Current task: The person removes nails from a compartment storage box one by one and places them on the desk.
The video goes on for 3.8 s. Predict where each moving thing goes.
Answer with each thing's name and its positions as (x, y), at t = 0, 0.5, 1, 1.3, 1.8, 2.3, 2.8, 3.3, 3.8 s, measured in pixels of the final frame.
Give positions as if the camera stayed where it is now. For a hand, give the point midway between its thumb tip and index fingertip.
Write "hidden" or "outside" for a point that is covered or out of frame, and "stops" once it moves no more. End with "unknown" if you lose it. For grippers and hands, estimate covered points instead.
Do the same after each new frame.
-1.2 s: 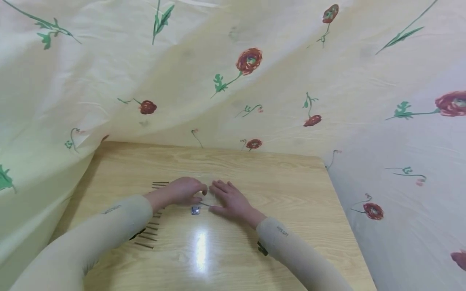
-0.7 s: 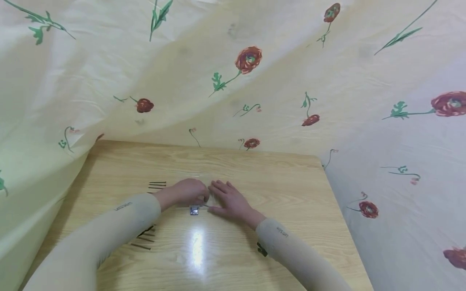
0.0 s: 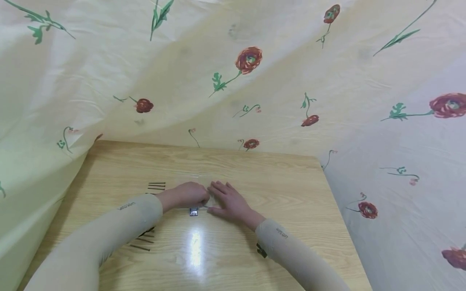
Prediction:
dark metal nail: (205, 207) (205, 207) (208, 200) (204, 195) (185, 190) (161, 225) (146, 249) (140, 255) (138, 256)
left hand: (210, 205) (211, 204) (213, 202) (210, 197) (189, 192) (165, 225) (149, 249) (144, 256) (145, 255)

